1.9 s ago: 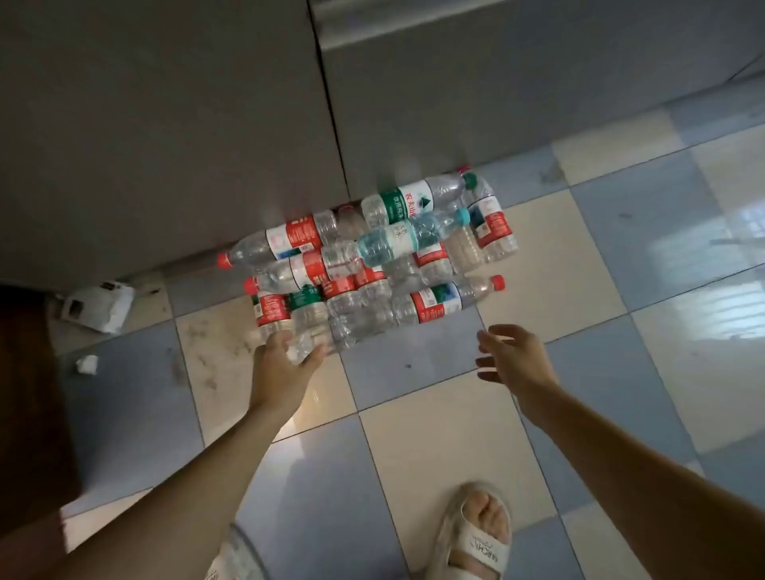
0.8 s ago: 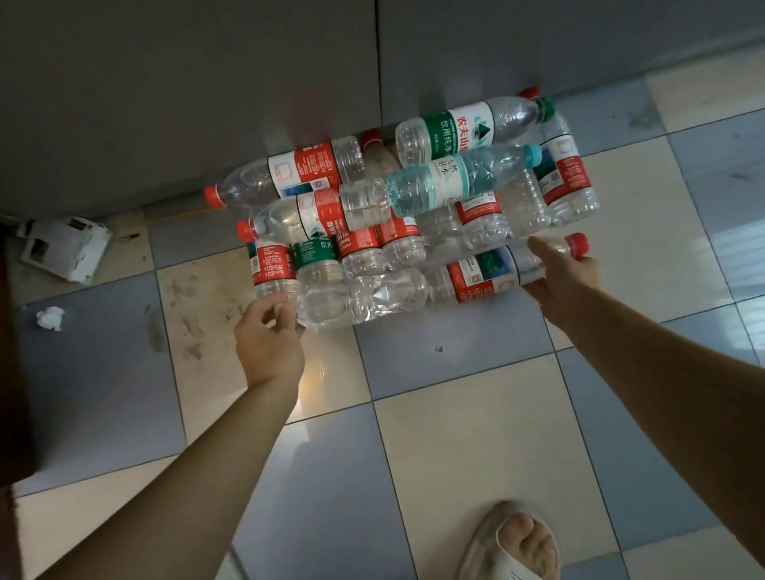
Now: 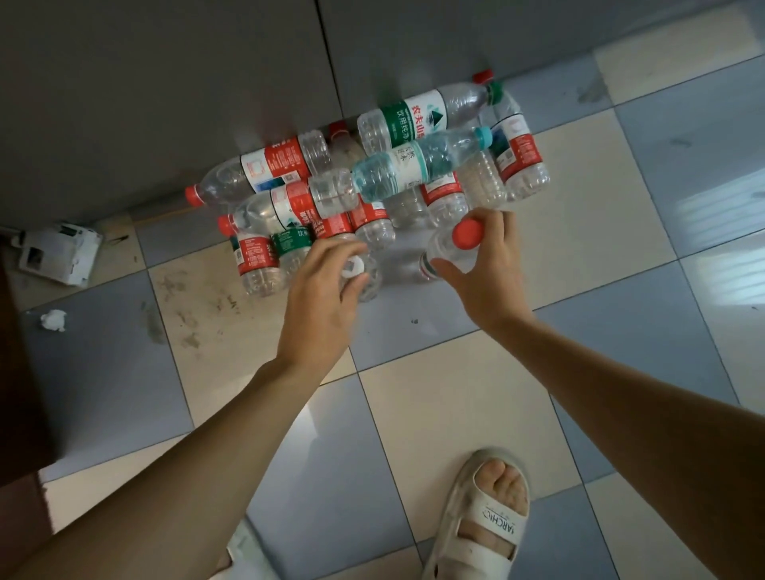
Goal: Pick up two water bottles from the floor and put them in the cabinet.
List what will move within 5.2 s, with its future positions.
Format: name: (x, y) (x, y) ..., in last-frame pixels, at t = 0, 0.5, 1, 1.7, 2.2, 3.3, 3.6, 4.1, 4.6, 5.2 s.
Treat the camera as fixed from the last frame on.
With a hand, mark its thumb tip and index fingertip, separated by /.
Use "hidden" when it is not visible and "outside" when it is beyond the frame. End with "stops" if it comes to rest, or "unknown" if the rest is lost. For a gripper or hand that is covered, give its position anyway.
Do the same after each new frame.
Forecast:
left hand: (365, 276)/(364, 245) (374, 305)/(322, 264) (378, 291)/(348, 269) unknown
right hand: (430, 262)/(466, 217) (433, 286)/(482, 238) (418, 280)/(449, 248) unknown

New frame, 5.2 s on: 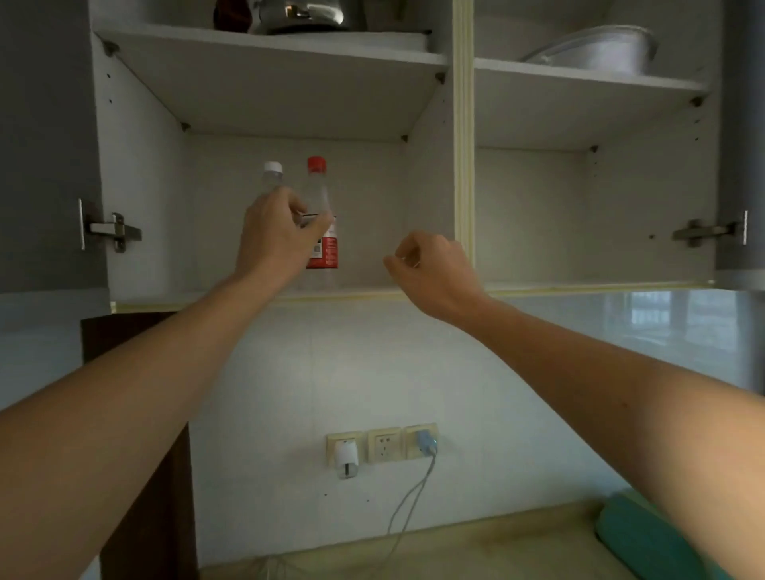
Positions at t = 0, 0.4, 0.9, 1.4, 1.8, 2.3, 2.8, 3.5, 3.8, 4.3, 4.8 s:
left hand: (329, 209)/(305, 208) (418, 322)/(400, 376) outside outside outside outside outside outside outside outside unknown
right hand: (388, 254)/(397, 258) (489, 373)/(536, 418) outside outside outside outside outside outside outside outside outside

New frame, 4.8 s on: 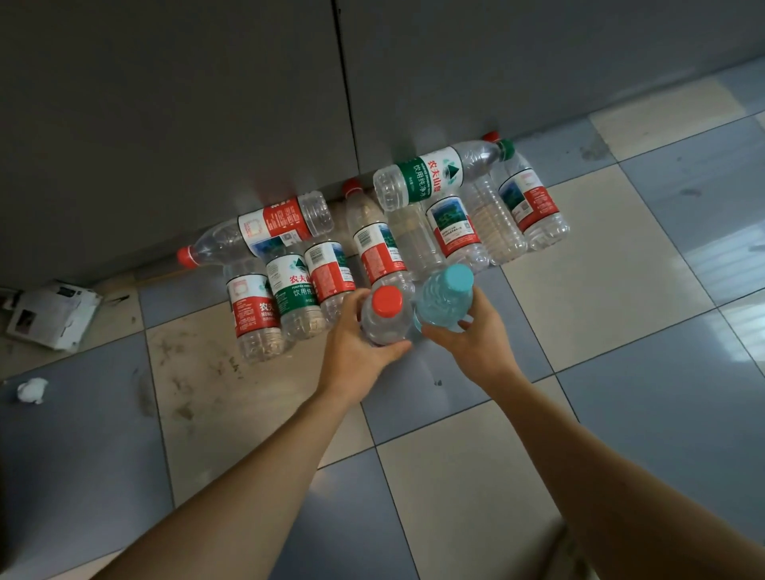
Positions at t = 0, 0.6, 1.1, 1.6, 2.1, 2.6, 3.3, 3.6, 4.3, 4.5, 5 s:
small red-capped bottle: (387, 315) (343, 278) hidden hidden hidden hidden hidden hidden hidden hidden hidden
blue-tinted bottle: (442, 299) (443, 256) hidden hidden hidden hidden hidden hidden hidden hidden hidden
left hand: (413, 344)/(383, 295) (384, 303)/(337, 263) unknown
right hand: (420, 324)/(444, 284) (412, 296)/(437, 249) unknown

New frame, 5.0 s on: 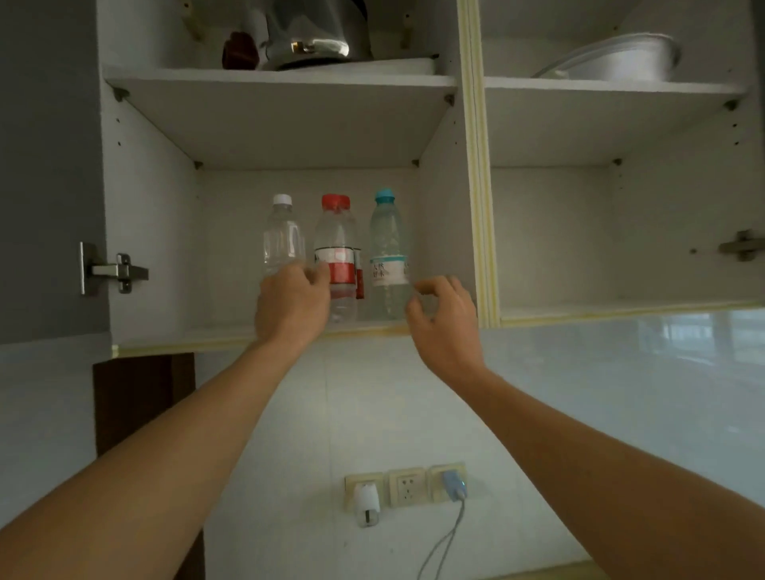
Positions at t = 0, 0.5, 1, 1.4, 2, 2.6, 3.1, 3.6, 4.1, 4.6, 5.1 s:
left hand: (323, 258)/(320, 291) (479, 491)/outside outside unknown
right hand: (411, 295)/(415, 282) (577, 553)/outside unknown

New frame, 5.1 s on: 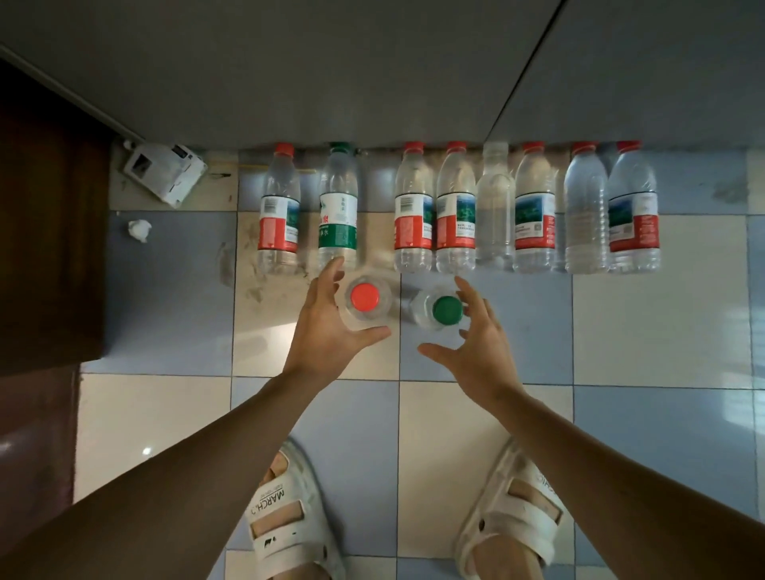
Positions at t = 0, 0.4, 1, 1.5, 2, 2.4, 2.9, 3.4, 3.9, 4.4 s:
red-capped bottle with red label: (366, 299) (363, 303) (276, 206) hidden hidden hidden hidden hidden hidden hidden
green-capped bottle with green label: (436, 309) (432, 309) (487, 202) hidden hidden hidden hidden hidden hidden hidden
left hand: (393, 331)/(345, 262) (391, 317)/(368, 284) (343, 250)/(296, 196) unknown
right hand: (416, 344)/(452, 281) (403, 335)/(426, 291) (421, 264)/(468, 175) unknown

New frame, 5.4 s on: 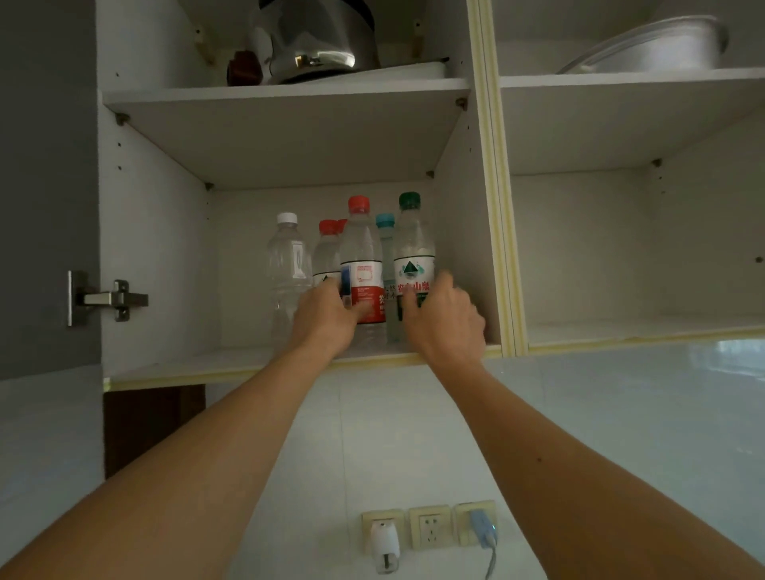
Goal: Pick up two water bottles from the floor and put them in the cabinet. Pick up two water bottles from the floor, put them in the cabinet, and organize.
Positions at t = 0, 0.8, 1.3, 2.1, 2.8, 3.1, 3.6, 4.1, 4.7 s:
red-capped bottle with red label: (362, 273) (349, 311) hidden hidden hidden hidden hidden hidden hidden
green-capped bottle with green label: (414, 268) (444, 308) hidden hidden hidden hidden hidden hidden hidden
left hand: (372, 298)/(352, 284) (289, 573)/outside unknown
right hand: (406, 285)/(429, 286) outside unknown

